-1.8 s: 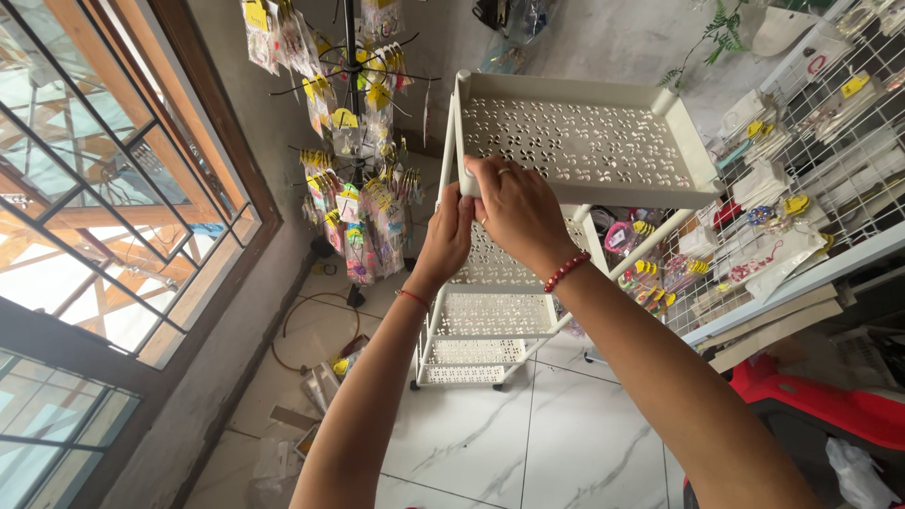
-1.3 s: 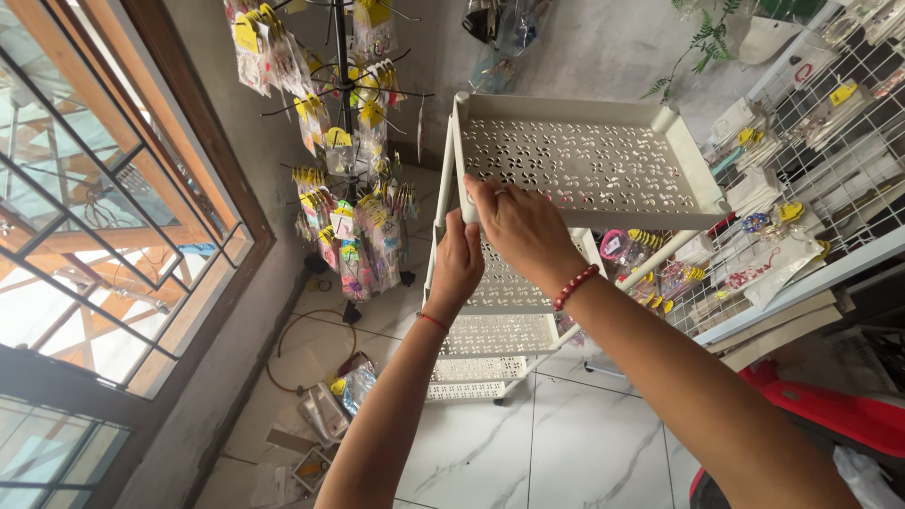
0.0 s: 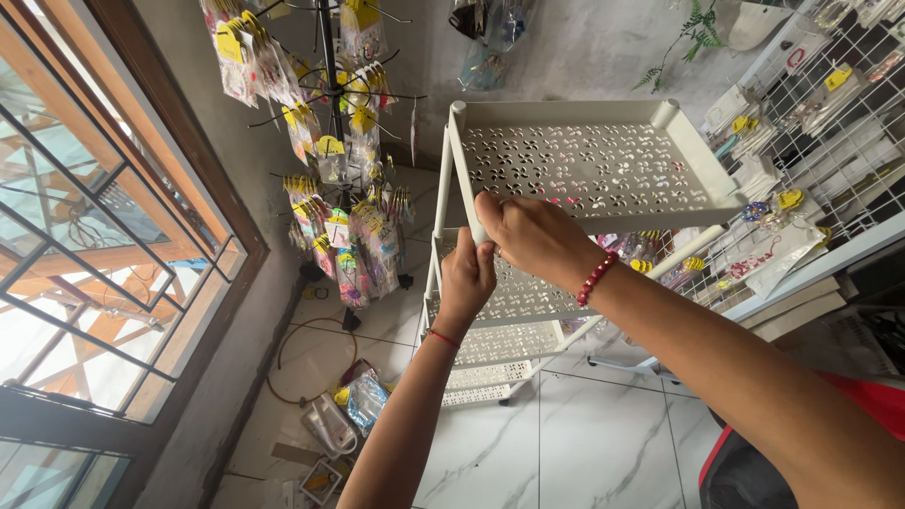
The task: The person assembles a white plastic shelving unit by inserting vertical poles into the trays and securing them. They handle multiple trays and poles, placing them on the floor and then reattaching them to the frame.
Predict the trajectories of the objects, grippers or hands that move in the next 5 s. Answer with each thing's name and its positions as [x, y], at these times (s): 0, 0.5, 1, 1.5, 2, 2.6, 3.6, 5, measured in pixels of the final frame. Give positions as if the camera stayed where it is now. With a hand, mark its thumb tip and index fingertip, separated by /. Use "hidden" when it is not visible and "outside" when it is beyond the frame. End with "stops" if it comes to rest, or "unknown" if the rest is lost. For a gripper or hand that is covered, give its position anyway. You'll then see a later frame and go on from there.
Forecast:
white perforated plastic tray: [587, 167] [583, 164] [586, 167] [584, 170] [585, 170] [587, 172] [577, 181] [581, 232]
white tiered shelving cart: [506, 314] [508, 313] [506, 313] [503, 317] [503, 317] [506, 317] [503, 335] [503, 335]
left hand: [489, 239]/[481, 243] [488, 238]/[482, 245] [479, 242]/[485, 233] [478, 245]/[480, 237] [481, 241]/[479, 235] [483, 242]/[483, 234] [450, 203]/[489, 208] [534, 296]/[516, 277]
right hand: [498, 230]/[501, 215] [499, 234]/[501, 217] [494, 241]/[497, 214] [492, 247]/[495, 218] [494, 243]/[494, 213] [492, 240]/[494, 215] [502, 251]/[509, 219] [678, 293]/[628, 291]

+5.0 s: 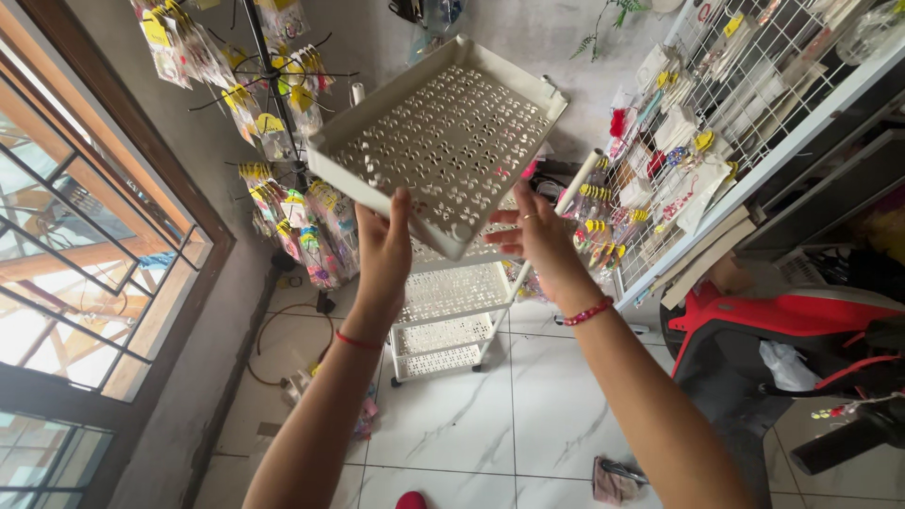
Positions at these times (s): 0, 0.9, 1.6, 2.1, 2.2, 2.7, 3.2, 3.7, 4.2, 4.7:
white perforated plastic tray: [441, 144] [487, 249] [508, 306] [546, 329] [556, 337] [586, 356] [589, 353] [573, 362] [555, 371] [545, 376]
left hand: [401, 196]/[396, 189] [386, 330]/[406, 317] [416, 387]/[429, 366] [450, 396]/[465, 378] [463, 401]/[476, 386] [507, 409]/[517, 394] [526, 394]/[534, 385] [515, 395]/[523, 389] [501, 401]/[506, 394] [496, 409]/[499, 403]
right hand: [522, 185]/[502, 199] [552, 311]/[550, 275] [564, 383]/[570, 345] [594, 411]/[603, 379] [603, 415]/[610, 388] [630, 431]/[633, 411] [627, 419]/[632, 411] [602, 421]/[607, 417] [578, 424]/[582, 421] [568, 425]/[573, 422]

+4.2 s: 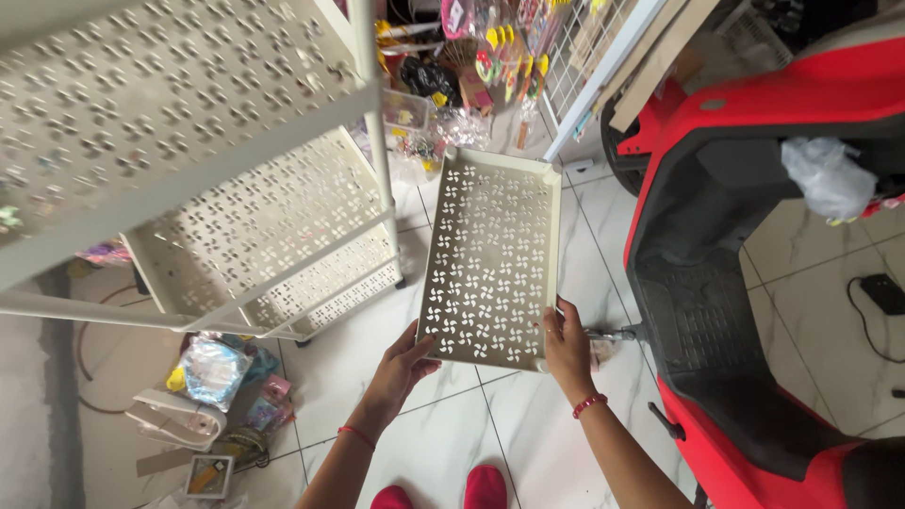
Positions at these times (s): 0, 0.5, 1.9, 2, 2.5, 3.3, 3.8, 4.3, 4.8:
white perforated plastic tray: [492, 260] [483, 267] [472, 272] [474, 270] [472, 266] [472, 266] [468, 290] stops
left hand: [428, 337]/[436, 318] [432, 339]/[435, 323] [440, 329]/[428, 318] [439, 330]/[426, 319] [437, 321]/[427, 312] [434, 325]/[428, 319] [437, 328]/[428, 315] [440, 335]/[437, 324] [440, 315]/[439, 304]
right hand: [547, 311]/[550, 301] [534, 310]/[539, 301] [504, 330]/[503, 324] [504, 328]/[503, 323] [499, 322]/[499, 317] [498, 319]/[501, 314] [502, 328]/[510, 322] [504, 327]/[507, 318] [503, 310]/[505, 299]

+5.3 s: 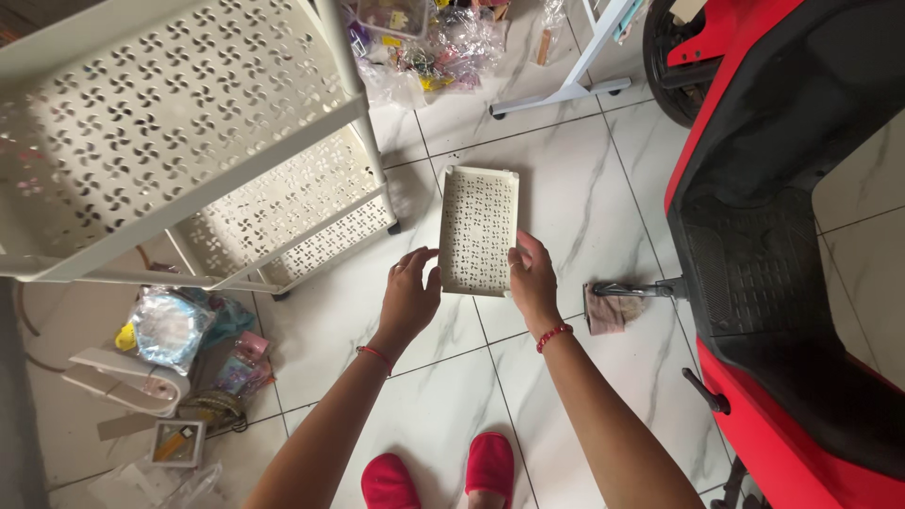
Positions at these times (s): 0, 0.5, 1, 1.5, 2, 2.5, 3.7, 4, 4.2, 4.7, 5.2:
white tiered shelving cart: [191, 148] [191, 148] [191, 148] [191, 148] [191, 148] [191, 148] [117, 98] [105, 97] [88, 93] [84, 80] [65, 78]
left hand: [437, 270]/[435, 251] [445, 258]/[438, 221] [447, 251]/[442, 206] [388, 278]/[384, 220] [202, 259]/[189, 154] [60, 165]/[10, 16] outside outside outside outside outside
right hand: [513, 251]/[518, 234] [504, 232]/[516, 209] [490, 213]/[501, 184] [452, 157]/[459, 110] [280, 146]/[293, 92] outside outside outside outside outside outside

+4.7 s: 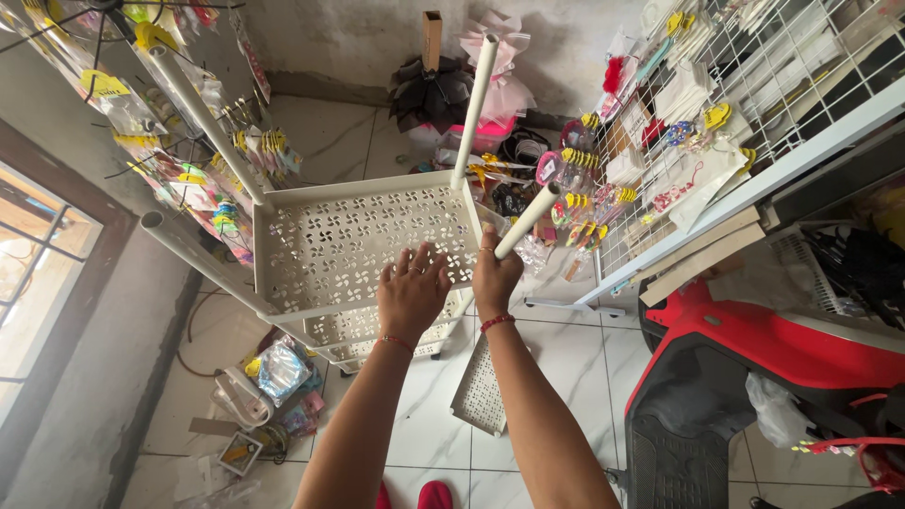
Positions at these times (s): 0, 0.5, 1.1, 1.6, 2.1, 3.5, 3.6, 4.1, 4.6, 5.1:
white plastic pole: [519, 232] [528, 227] [528, 229] [520, 203] [477, 197] [369, 253] [369, 254] [369, 273] [382, 276] hidden
left hand: [441, 273]/[442, 255] [441, 272]/[440, 254] [439, 275]/[437, 255] [441, 274]/[444, 256] [443, 274]/[439, 257] [372, 302]/[369, 295] [372, 303]/[370, 296] [372, 301]/[371, 294] [380, 286]/[378, 278] [404, 264]/[401, 257]
right hand: [490, 228]/[478, 253] [489, 225]/[484, 253] [486, 227]/[480, 261] [478, 228]/[488, 259] [450, 225]/[459, 257] [407, 265]/[414, 255] [405, 268]/[412, 257] [408, 273]/[413, 267] [411, 267]/[417, 265] [415, 267]/[411, 260]

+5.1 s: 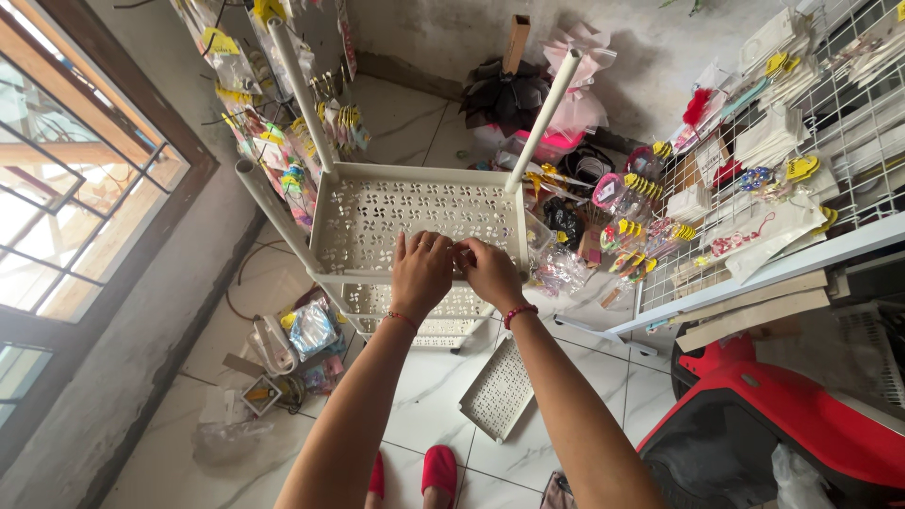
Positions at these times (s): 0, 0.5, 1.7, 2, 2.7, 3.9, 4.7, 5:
white tiered shelving cart: [420, 247] [420, 247] [421, 236] stops
left hand: [449, 253]/[447, 245] [460, 235]/[454, 203] [475, 248]/[455, 214] [490, 222]/[467, 168] [489, 215]/[465, 163] stops
right hand: [459, 258]/[456, 250] [471, 233]/[471, 226] [522, 147]/[520, 164] [521, 144]/[525, 155] [528, 132]/[526, 152] [517, 140]/[517, 164] stops

